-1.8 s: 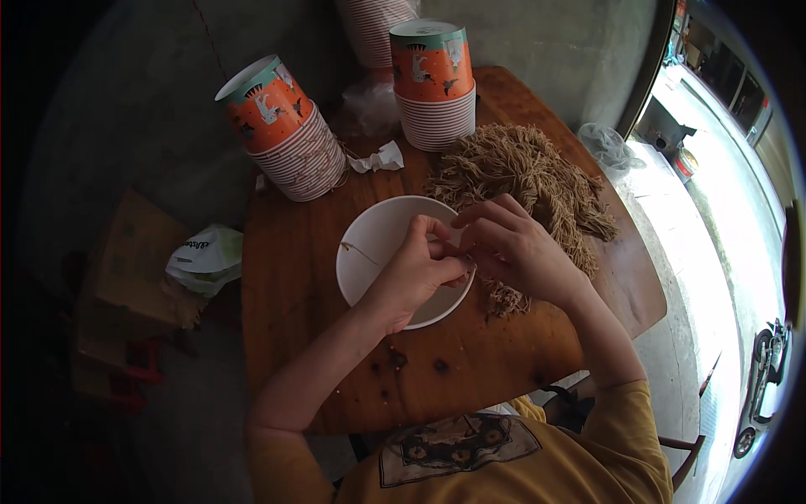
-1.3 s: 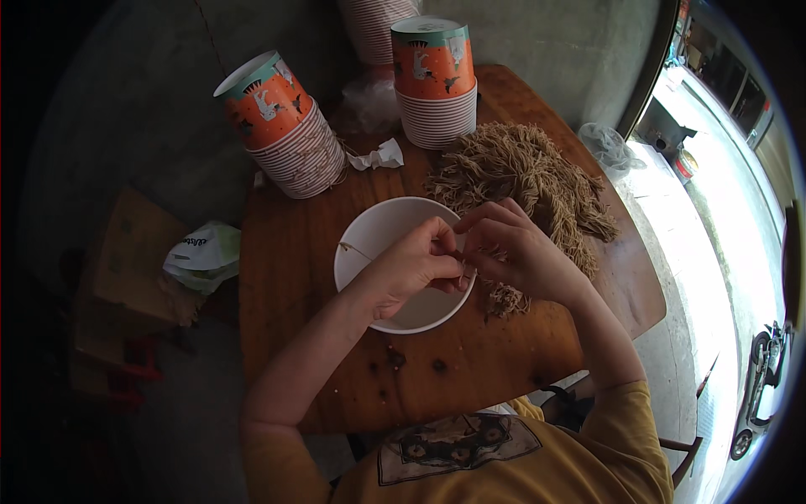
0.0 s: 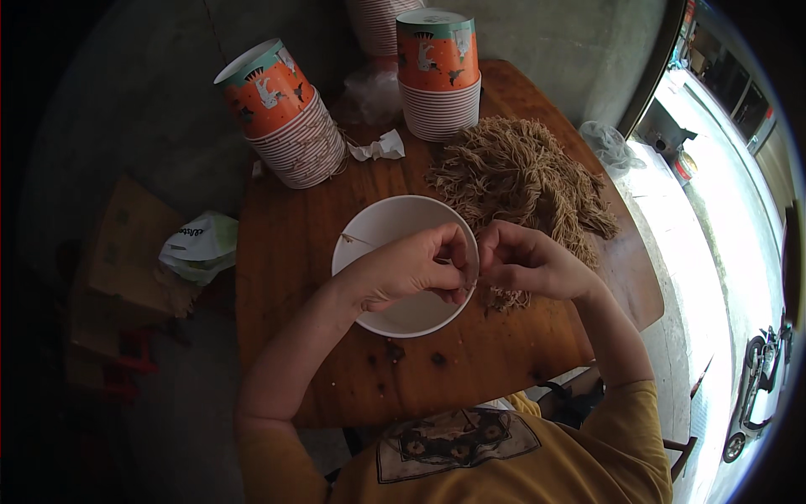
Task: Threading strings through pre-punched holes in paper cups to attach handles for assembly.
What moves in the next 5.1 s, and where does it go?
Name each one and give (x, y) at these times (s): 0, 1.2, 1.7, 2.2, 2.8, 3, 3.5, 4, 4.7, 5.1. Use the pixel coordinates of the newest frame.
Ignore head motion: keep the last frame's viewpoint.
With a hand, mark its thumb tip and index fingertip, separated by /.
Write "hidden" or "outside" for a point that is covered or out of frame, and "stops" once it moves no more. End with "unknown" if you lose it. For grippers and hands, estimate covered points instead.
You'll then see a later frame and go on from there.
piece of brown twine: (471, 280) (465, 269) (466, 273) (464, 276) (465, 277) (465, 279) (466, 278) (466, 278) (462, 265) (471, 269)
left hand: (466, 284)/(464, 265) (466, 282)/(465, 257) (468, 279)/(465, 247) (464, 280)/(468, 245) (456, 283)/(457, 265) (463, 285)/(461, 269) (458, 281)/(457, 273) (463, 283)/(461, 272) (465, 274)/(461, 253) (472, 279)/(469, 259)
right hand: (488, 274)/(490, 272) (477, 282)/(486, 269) (479, 280)/(486, 270) (477, 286)/(486, 274) (478, 282)/(487, 273) (479, 282)/(486, 274) (478, 285)/(484, 275) (479, 286)/(486, 275) (485, 286)/(481, 269) (483, 275)/(482, 266)

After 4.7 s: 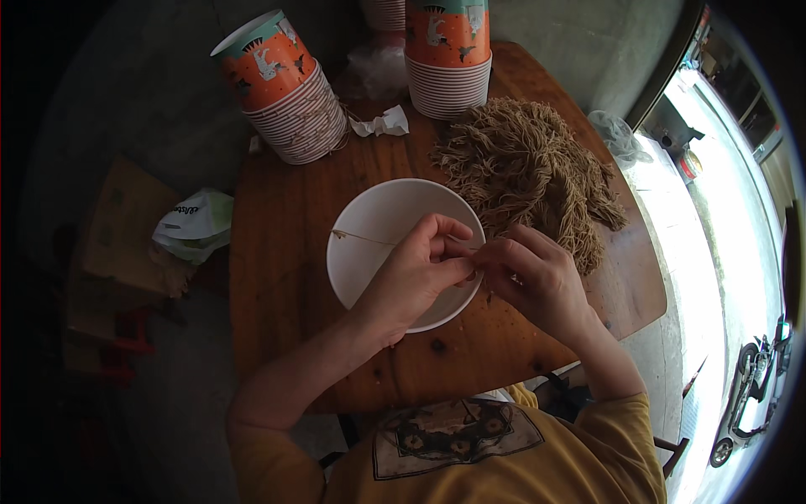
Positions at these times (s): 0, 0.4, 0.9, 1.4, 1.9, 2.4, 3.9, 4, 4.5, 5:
piece of brown twine: (469, 249) (478, 254) (477, 251) (483, 252) (485, 255) (478, 237) (458, 228) (458, 228) (492, 244) (497, 215)
left hand: (472, 259)/(469, 236) (479, 265)/(476, 243) (478, 261)/(472, 244) (473, 261)/(475, 254) (477, 262)/(477, 259) (468, 268)/(468, 265) (485, 272)/(481, 261) (481, 274)/(476, 266) (458, 311)/(462, 268) (405, 315)/(413, 280)
right hand: (493, 273)/(489, 255) (490, 261)/(490, 252) (493, 249)/(490, 246) (500, 242)/(496, 242) (501, 239)/(497, 238) (530, 222)/(521, 215) (524, 248)/(520, 237) (525, 243)/(522, 232) (520, 219)/(515, 206) (533, 181)/(525, 172)

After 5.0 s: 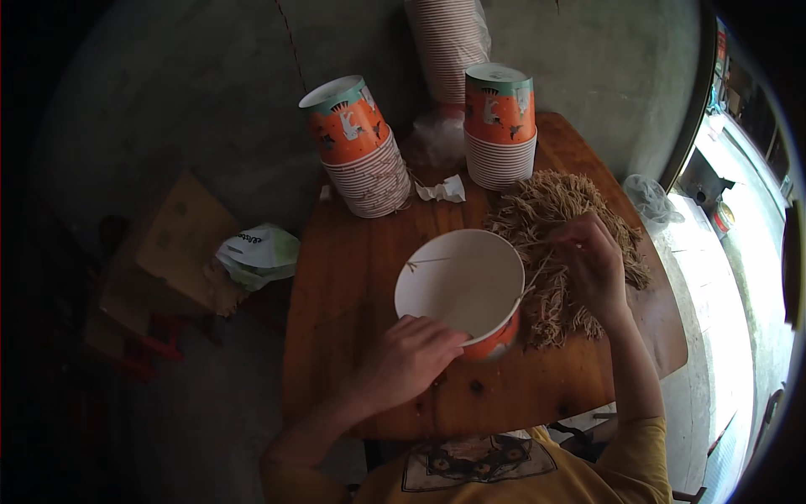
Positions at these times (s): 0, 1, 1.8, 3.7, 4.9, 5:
orange printed paper cup: (460, 291) (350, 81) (344, 112) (347, 119) stops
orange printed paper cup: (500, 105) (500, 105) (500, 105) (481, 85) (429, 258) (422, 260)
left hand: (455, 350)/(464, 320) (304, 75)/(306, 76) (349, 120)/(302, 109) (467, 134)/(467, 118) (453, 320)/(448, 291) (447, 325)/(445, 288)
right hand: (564, 244)/(558, 237) (498, 277)/(489, 273) (516, 195)/(507, 194) (539, 89)/(531, 74) (600, 49)/(585, 55) (595, 26)/(577, 33)

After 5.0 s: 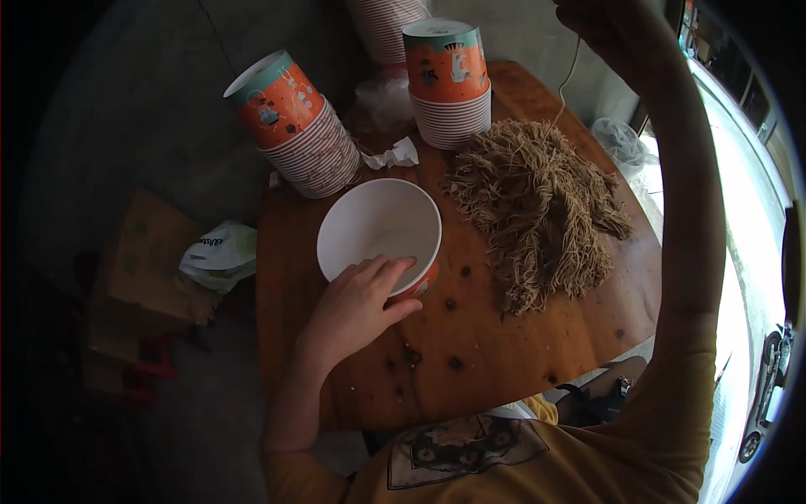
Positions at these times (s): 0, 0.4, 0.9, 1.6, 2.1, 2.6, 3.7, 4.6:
orange printed paper cup: (379, 237) (390, 237) (401, 234) (427, 236) (422, 240) (419, 228) (401, 219) (404, 224)
piece of brown twine: (567, 81) (496, 291) (475, 261) (462, 216) (450, 231) (458, 218) (418, 264) (456, 258)
left hand: (416, 305)/(409, 265) (350, 304)/(366, 264) (393, 247)/(395, 230) (373, 248)/(383, 219) (387, 261)/(397, 231) (369, 272)/(388, 237) (398, 246)/(407, 225) (411, 246)/(410, 212)
right hand: outside (491, 259)/(493, 260) (491, 263)/(483, 258) (475, 210)/(472, 212) (467, 222)/(464, 219) (467, 215)/(463, 214) (435, 259)/(437, 252) (433, 241)/(451, 237)

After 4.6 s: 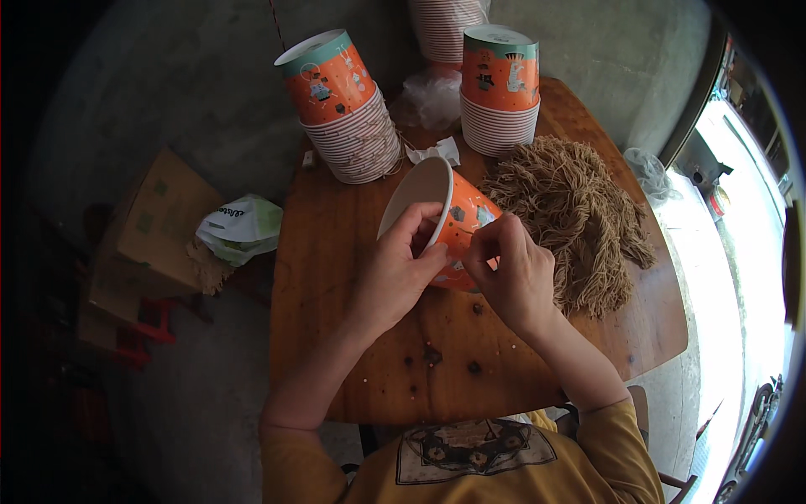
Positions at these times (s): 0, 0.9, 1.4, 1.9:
orange printed paper cup: (441, 223) (430, 222) (419, 249) (403, 259)
piece of brown twine: (491, 262) (495, 292) (497, 308) (472, 258)
left hand: (448, 245)/(450, 212) (457, 247)/(472, 226) (469, 258)/(468, 250) (459, 253)/(452, 252)
right hand: (470, 243)/(490, 241) (476, 243)/(489, 240) (484, 258)/(490, 254) (482, 273)/(481, 247)

